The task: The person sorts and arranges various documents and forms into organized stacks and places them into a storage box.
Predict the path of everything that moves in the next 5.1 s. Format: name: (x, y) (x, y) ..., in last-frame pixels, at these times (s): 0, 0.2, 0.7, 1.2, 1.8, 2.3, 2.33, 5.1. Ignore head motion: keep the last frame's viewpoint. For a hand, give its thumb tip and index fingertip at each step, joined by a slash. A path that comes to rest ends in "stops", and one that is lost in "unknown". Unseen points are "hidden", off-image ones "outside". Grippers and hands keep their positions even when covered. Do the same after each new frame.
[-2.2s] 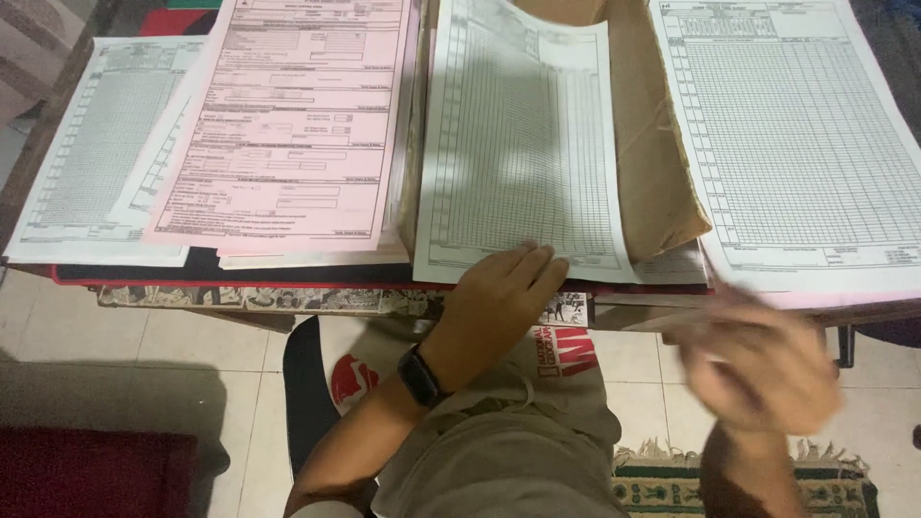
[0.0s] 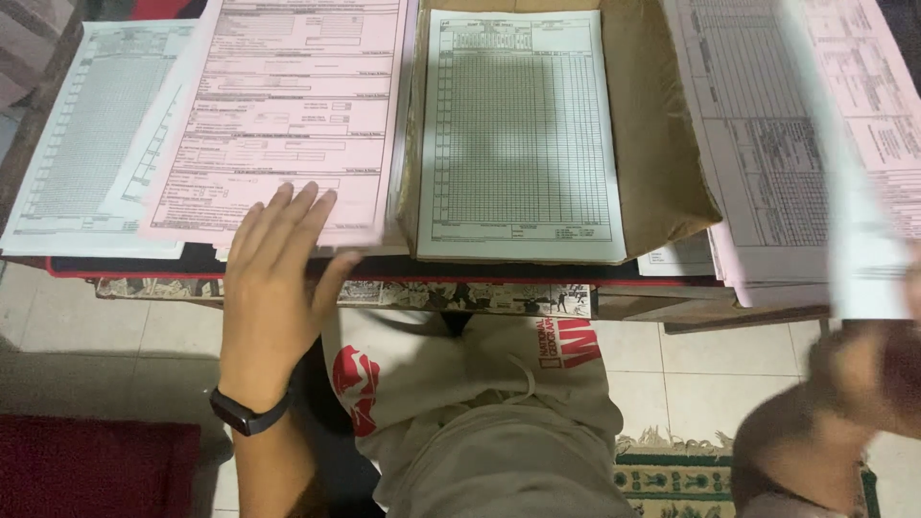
pale green grid time sheet: (852, 151) (667, 139) (529, 152) (566, 125) hidden hidden hidden hidden
pink form with sectioned fields: (288, 109) (293, 108) (287, 115) (423, 148) (533, 151) (539, 169) stops
pink landscape table form: (784, 129) (784, 129) (784, 129) (784, 129) (784, 129) (831, 154) (830, 155) (828, 178)
left hand: (353, 249)/(333, 201) (318, 233)/(322, 220) (275, 228)/(270, 227) (495, 249)/(492, 240) (592, 266)/(580, 278) (485, 281)/(481, 275) (464, 276)/(465, 277) (289, 230)/(287, 233)
right hand: (847, 287)/(873, 287) (665, 270)/(652, 268) (499, 313)/(461, 281) (486, 280)/(494, 205) (731, 372)/(738, 375) (860, 320)/(851, 294) (867, 317)/(854, 294) (808, 330)/(833, 285)

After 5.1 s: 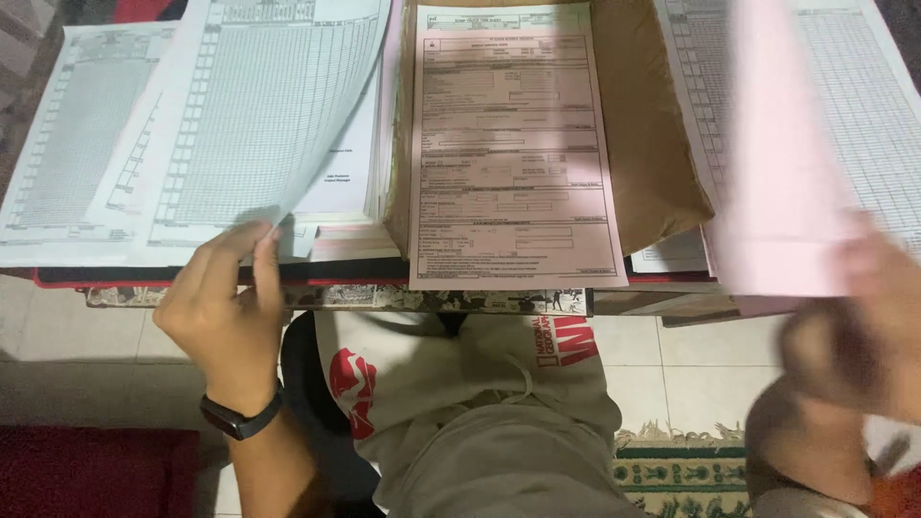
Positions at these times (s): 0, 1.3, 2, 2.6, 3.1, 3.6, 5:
pale green grid time sheet: (262, 122) (504, 159) (482, 149) (482, 149) (482, 149) hidden hidden
pale green grid time sheet: (856, 137) (856, 137) (856, 137) (769, 114) (751, 137) (495, 152) (567, 153)
white form with black title label: (350, 165) (350, 165) (350, 165) (350, 165) (350, 165) (229, 110) (442, 139)
left hand: (264, 225)/(263, 227) (539, 278)/(543, 269) (394, 275)/(396, 279) (299, 270)/(287, 260) (326, 254)/(311, 229) (256, 237)/(261, 223) (522, 268)/(519, 263)
right hand: (783, 308)/(804, 261) (731, 341)/(774, 276) (809, 302)/(805, 247) (839, 257)/(821, 241) (819, 280)/(802, 258) (486, 299)/(461, 285) (567, 388)/(577, 379)

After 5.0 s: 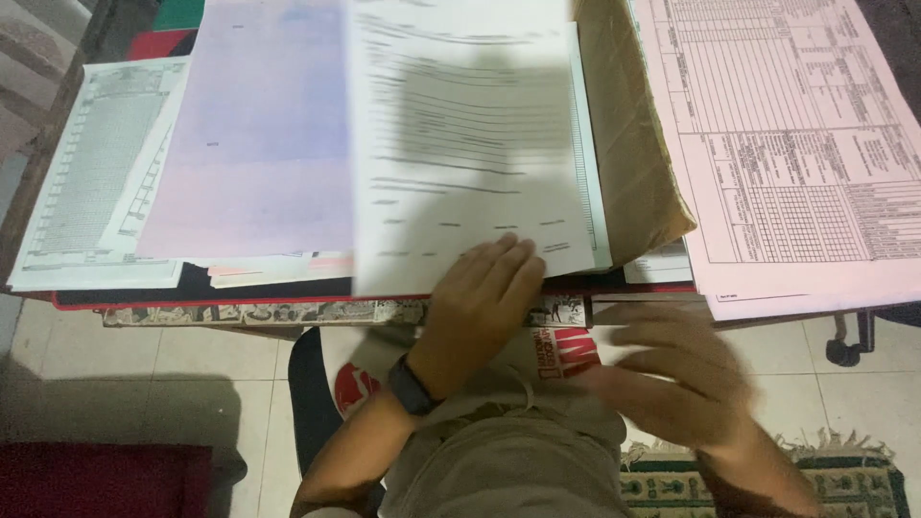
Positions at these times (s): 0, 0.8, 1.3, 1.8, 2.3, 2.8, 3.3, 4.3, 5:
white form with black title label: (468, 144) (519, 157) (535, 152) (535, 152) (535, 152) hidden hidden hidden hidden
pink landscape table form: (777, 147) (799, 143) (834, 161) (892, 164) (553, 150) (513, 136) (576, 121) hidden hidden
blank lilac-pink sheet: (262, 127) (262, 127) (262, 127) (262, 127) (295, 109) (334, 137) (452, 142) (509, 143) (513, 141)
left hand: (541, 269)/(538, 263) (543, 291)/(543, 274) (527, 287)/(519, 277) (378, 233)/(359, 212) (336, 216)/(322, 220) (400, 220)/(401, 225) (567, 260)/(561, 249) (515, 273)/(540, 227) (411, 246)/(399, 226)
right hand: (585, 386)/(595, 376) (851, 304)/(839, 285) outside/(876, 289) (840, 320)/(880, 263) (508, 284)/(490, 264) (485, 267)/(483, 213) (500, 311)/(508, 292) (875, 318)/(858, 291) (872, 299)/(876, 283)

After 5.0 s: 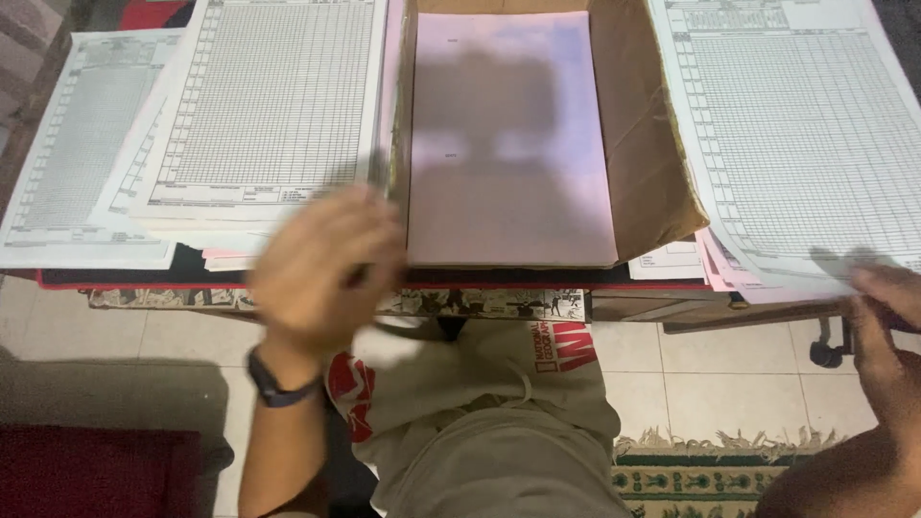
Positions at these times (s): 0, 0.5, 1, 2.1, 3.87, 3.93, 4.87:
pale green grid time sheet: (794, 141) (784, 138) (683, 111) (505, 135) hidden hidden hidden
white grid time sheet: (271, 98) (271, 98) (270, 104) (328, 124) (501, 151) stops
pink checklist form: hidden (805, 131) (805, 131) (805, 131) hidden (779, 116) hidden
bright green two-part form: hidden hidden hidden (233, 146) (299, 131) (300, 132) (283, 124)
left hand: (404, 243)/(392, 223) (310, 229)/(286, 202) (269, 212)/(265, 217) (345, 234)/(340, 232) (374, 239)/(354, 227) (364, 238)/(354, 225) (289, 227)/(291, 222)
right hand: (855, 292)/(859, 275) (819, 297)/(814, 299) (745, 220)/(721, 218) (487, 281)/(484, 223) unknown

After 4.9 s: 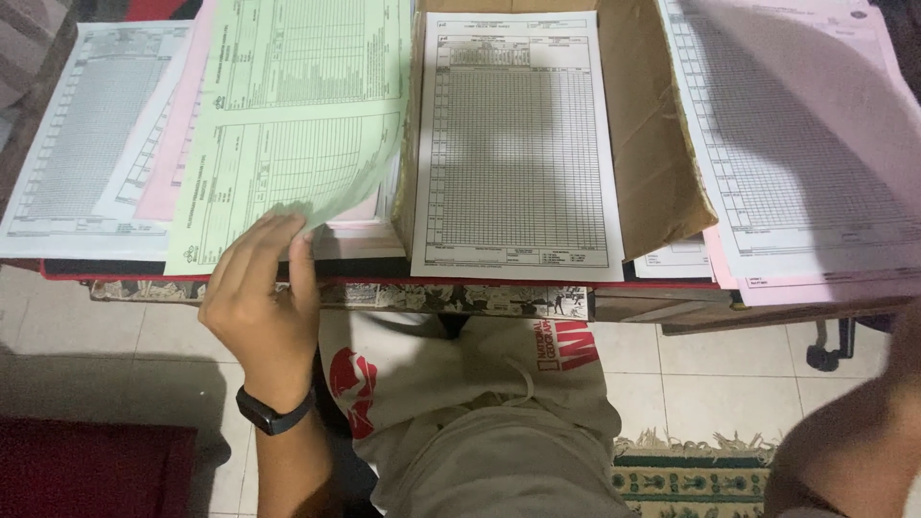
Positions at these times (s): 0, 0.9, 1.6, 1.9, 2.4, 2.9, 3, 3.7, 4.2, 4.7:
pink checklist form: hidden (515, 172) (567, 102) (586, 76) (586, 76) hidden hidden hidden hidden hidden
bright green two-part form: (295, 122) (340, 129) (498, 123) (501, 141) (514, 155) (514, 132) (513, 131) (520, 122) stops
pale green grid time sheet: (777, 165) (777, 165) (777, 165) (777, 165) (791, 139) (800, 148) (799, 149) (751, 144) (691, 138) (530, 150)
pink sheet with blue grid: (176, 129) (176, 129) (176, 129) (176, 129) (176, 129) (176, 129) (176, 129) (176, 129) (285, 86) (278, 110)
left hand: (300, 226)/(302, 221) (353, 245)/(347, 245) (544, 256)/(539, 249) (549, 255)/(553, 252) (543, 293)/(557, 267) (515, 260)/(528, 229) (516, 264)/(523, 230) (367, 216)/(360, 202) (339, 227)/(334, 206) (310, 222)/(311, 231)

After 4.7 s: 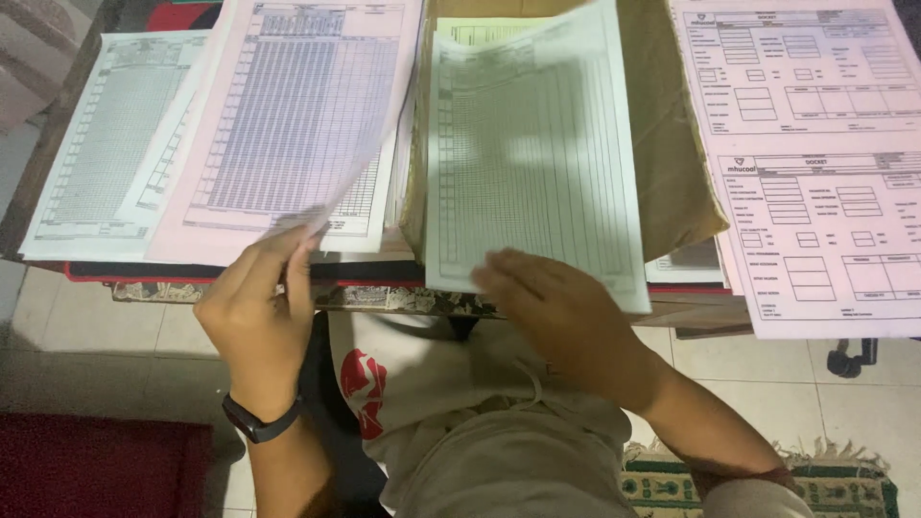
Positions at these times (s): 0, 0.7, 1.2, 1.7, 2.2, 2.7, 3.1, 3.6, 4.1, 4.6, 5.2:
pale green grid time sheet: (532, 161) (584, 123) hidden hidden hidden hidden hidden hidden hidden hidden hidden
pink sheet with blue grid: (288, 122) (445, 143) (524, 148) (523, 150) (555, 145) (520, 147) (520, 147) hidden hidden hidden hidden
pink two-part docket form: (809, 158) (809, 158) (809, 158) (809, 158) (862, 210) (787, 171) (569, 153) (512, 141) (503, 147) stops
paper stack topped by pink signature form: hidden hidden hidden hidden hidden (775, 143) (775, 143) (775, 143) (775, 143) (757, 140) (752, 126)
left hand: (316, 229)/(317, 238) (528, 255)/(523, 246) (586, 260)/(587, 278) (531, 286)/(570, 248) (538, 280)/(551, 224) (450, 230)/(414, 158) (346, 109)/(308, 43) (353, 113)/(312, 61) (357, 120)/(316, 70) stops
right hand: (495, 307)/(477, 277) (506, 268)/(521, 219) (562, 401)/(557, 373) (774, 417)/(809, 337) (892, 381)/(882, 315) (819, 288)/(828, 262) (530, 270)/(514, 253) (489, 295)/(467, 226) (478, 286)/(475, 243) (719, 76)/(747, 5) (690, 81)/(715, 25)

